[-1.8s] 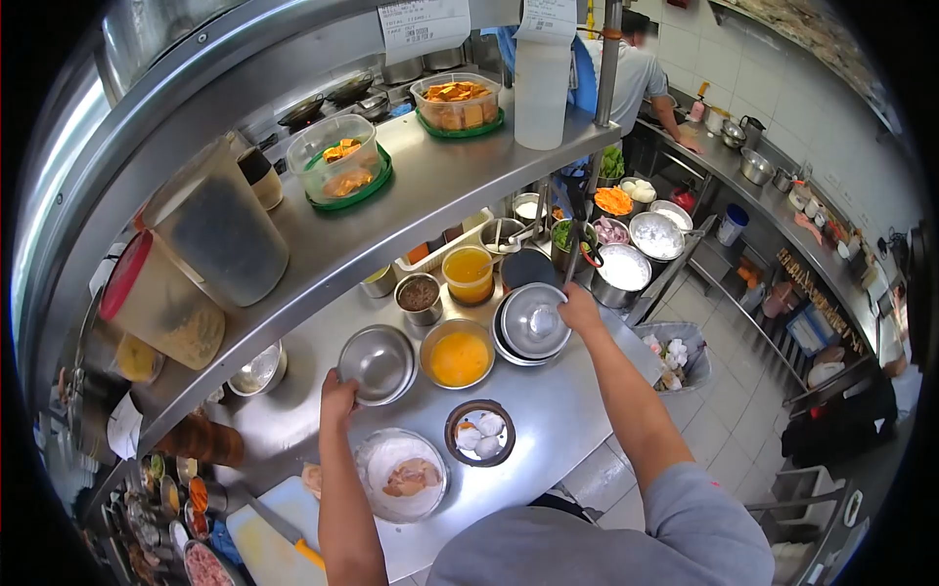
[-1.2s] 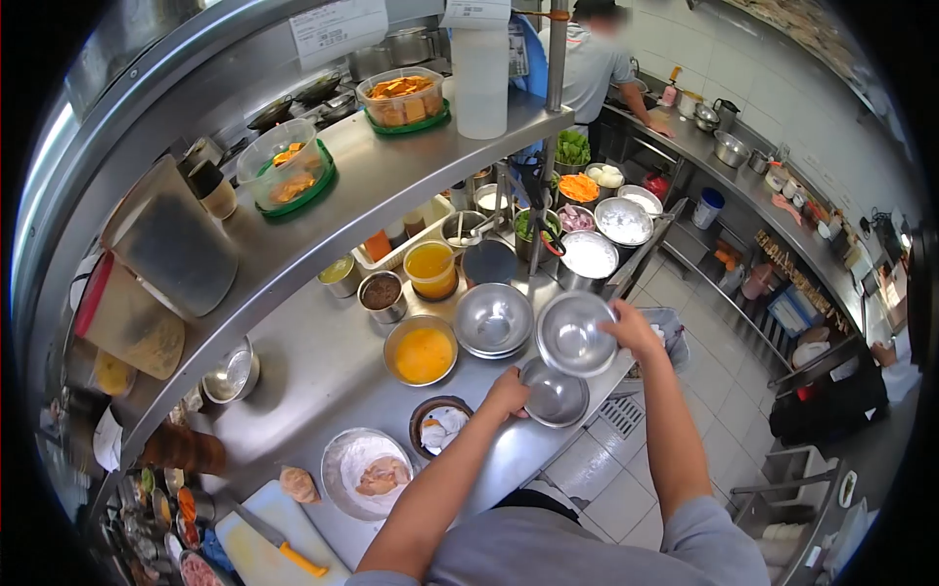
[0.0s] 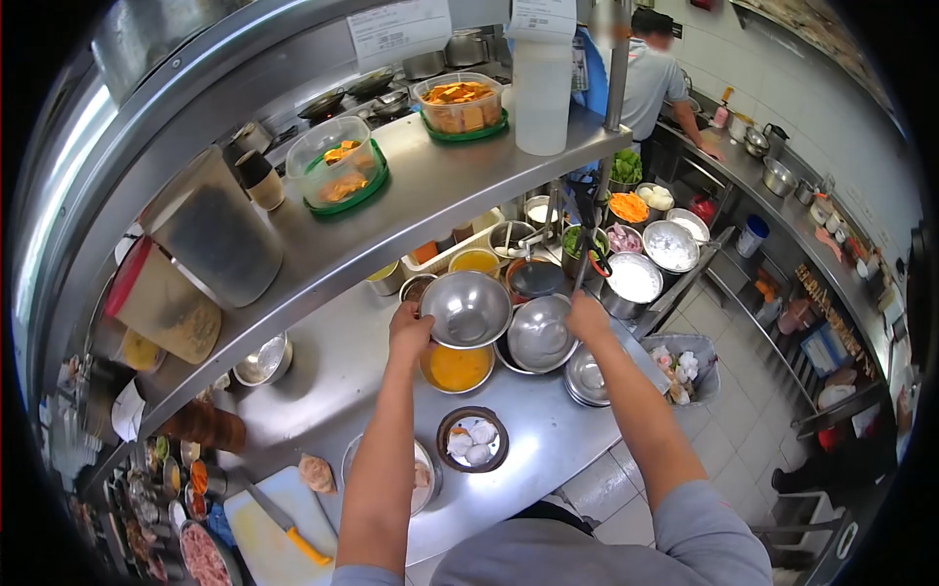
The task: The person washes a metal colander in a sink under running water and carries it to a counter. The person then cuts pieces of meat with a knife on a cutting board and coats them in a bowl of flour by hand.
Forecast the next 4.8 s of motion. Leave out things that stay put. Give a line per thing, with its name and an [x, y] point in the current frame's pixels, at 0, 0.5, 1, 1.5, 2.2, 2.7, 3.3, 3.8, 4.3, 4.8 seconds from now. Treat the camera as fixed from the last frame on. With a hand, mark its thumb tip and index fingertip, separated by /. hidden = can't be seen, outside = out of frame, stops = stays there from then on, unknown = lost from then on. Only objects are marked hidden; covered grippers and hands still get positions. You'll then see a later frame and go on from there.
steel mixing bowl: [467, 309] [511, 324] [523, 343] stops
steel mixing bowl: [541, 333] [584, 283] [524, 312] [376, 392] [369, 398] stops
piece of raw chicken: hidden hidden hidden [395, 478] [403, 474] [408, 471] [401, 458] [395, 471] [381, 465] [375, 464]
left hand: [430, 315]/[425, 305] [478, 325]/[473, 317] [413, 352]/[410, 344] [351, 483]/[345, 469] [343, 479]/[335, 463] [341, 479]/[334, 463] [344, 479]/[336, 462] [338, 481]/[324, 464] [352, 481]/[354, 471] [365, 469]/[363, 460]
right hand: [573, 307]/[576, 299] [609, 288]/[614, 286] [565, 298]/[569, 289] [391, 363]/[393, 347] [397, 490]/[389, 478] [391, 472]/[382, 455] [387, 460]/[386, 448] [381, 467]/[375, 458] [379, 471]/[364, 457] [379, 481]/[374, 465]

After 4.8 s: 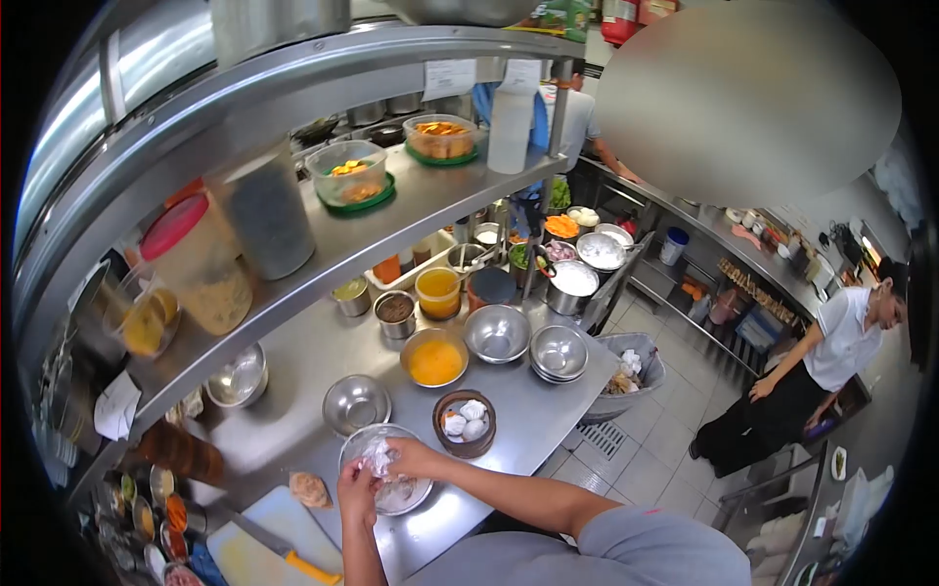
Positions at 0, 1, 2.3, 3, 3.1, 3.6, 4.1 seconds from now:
piece of raw chicken: [377, 459] [381, 459] [378, 456] [377, 464] [377, 456] [358, 407] [359, 403]
left hand: [370, 462]/[365, 455] [360, 465]/[360, 457] [351, 467]/[349, 457] [323, 470]/[319, 461] [324, 471]/[320, 461] stops
right hand: [387, 468]/[379, 455] [387, 459]/[374, 447] [384, 455]/[376, 446] [381, 459]/[373, 450] [381, 449]/[372, 442] [365, 395]/[362, 385] [388, 475]/[380, 467]

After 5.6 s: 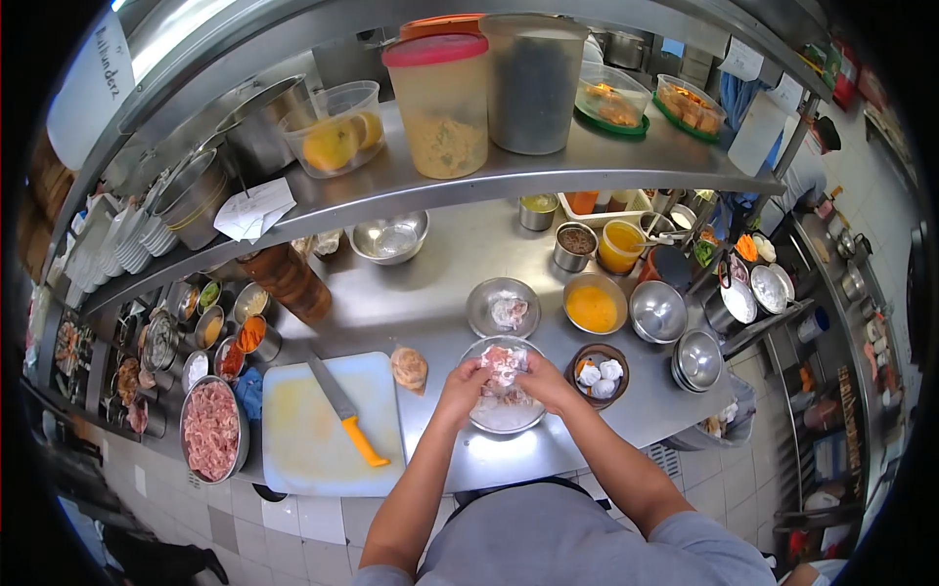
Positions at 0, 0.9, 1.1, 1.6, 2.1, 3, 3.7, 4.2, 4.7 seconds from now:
piece of raw chicken: [505, 365] [505, 383] [502, 369] [499, 374] [493, 409] [498, 312] stops
piece of raw chicken: hidden hidden hidden hidden hidden [513, 395] [503, 374] [501, 373] [495, 414]
left hand: [490, 365]/[496, 362] [489, 374]/[499, 371] [489, 372]/[488, 365] [481, 382]/[485, 372] [469, 369]/[462, 350] [459, 364]/[453, 347] [489, 376]/[490, 369] [485, 368]/[491, 361] [456, 363]/[451, 346]
right hand: [513, 371]/[504, 359] [511, 373]/[500, 365] [513, 369]/[502, 358] [511, 370]/[499, 358] [498, 411]/[494, 402] [517, 360]/[518, 352] [516, 371]/[506, 356] [515, 372]/[505, 361] [503, 412]/[497, 403]

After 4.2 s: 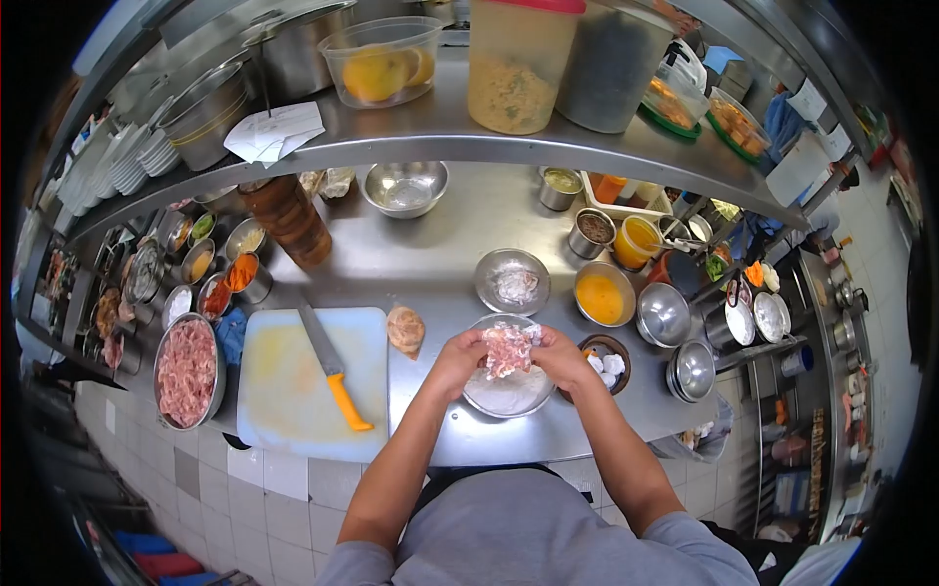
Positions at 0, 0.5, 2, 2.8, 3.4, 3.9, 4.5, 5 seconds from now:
piece of raw chicken: [508, 350] [491, 391] [511, 284] [521, 285] [521, 285] [521, 285] [521, 285] hidden
piece of raw chicken: hidden hidden hidden [507, 356] [504, 355] [511, 355] [489, 378] [503, 288]
left hand: [492, 342]/[498, 335] [462, 332]/[460, 313] [461, 334]/[459, 314] [498, 351]/[488, 335] [492, 356]/[496, 344] [494, 354]/[491, 345] [469, 337]/[469, 323] [442, 335]/[441, 320]
right hand: [523, 351]/[513, 337] [499, 390]/[494, 380] [527, 285]/[529, 280] [519, 358]/[514, 347] [518, 359]/[511, 341] [520, 351]/[514, 336] [501, 374]/[490, 356] [530, 285]/[538, 265]

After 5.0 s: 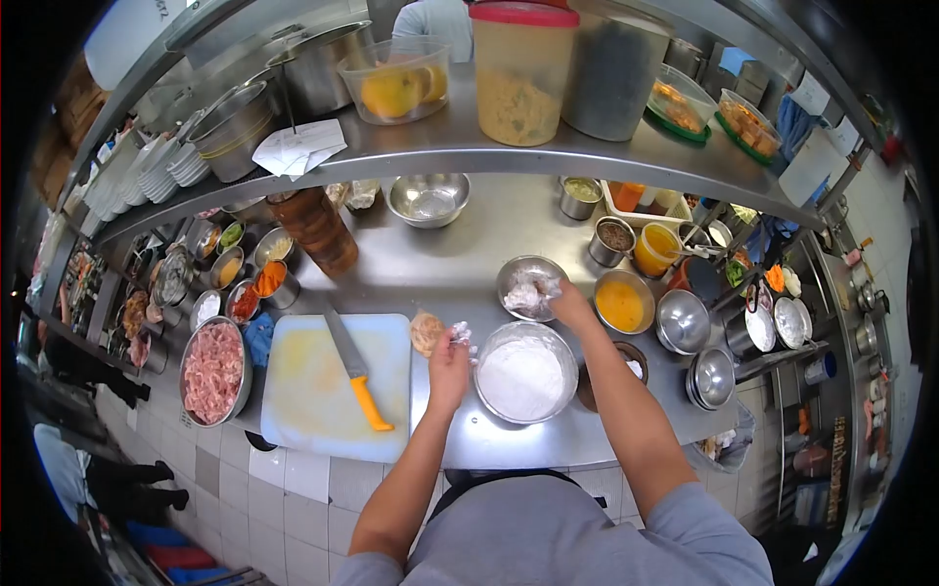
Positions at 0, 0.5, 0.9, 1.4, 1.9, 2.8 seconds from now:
portion of raw chicken: [427, 333] [437, 327] [440, 338] [507, 355] [527, 389] [531, 386]
small clear plastic bag: [427, 330] [435, 324] [440, 338] [512, 351] [528, 356] [753, 408]
left hand: [462, 339]/[461, 325] [451, 336]/[430, 314] [443, 325]/[431, 313] [503, 337]/[497, 330] [514, 348]/[514, 338] [498, 349]/[495, 334]
right hand: [549, 293]/[558, 273] [518, 362]/[518, 353] [527, 377]/[528, 367] [539, 362]/[534, 357] [548, 343]/[546, 333] [766, 420]/[777, 421]

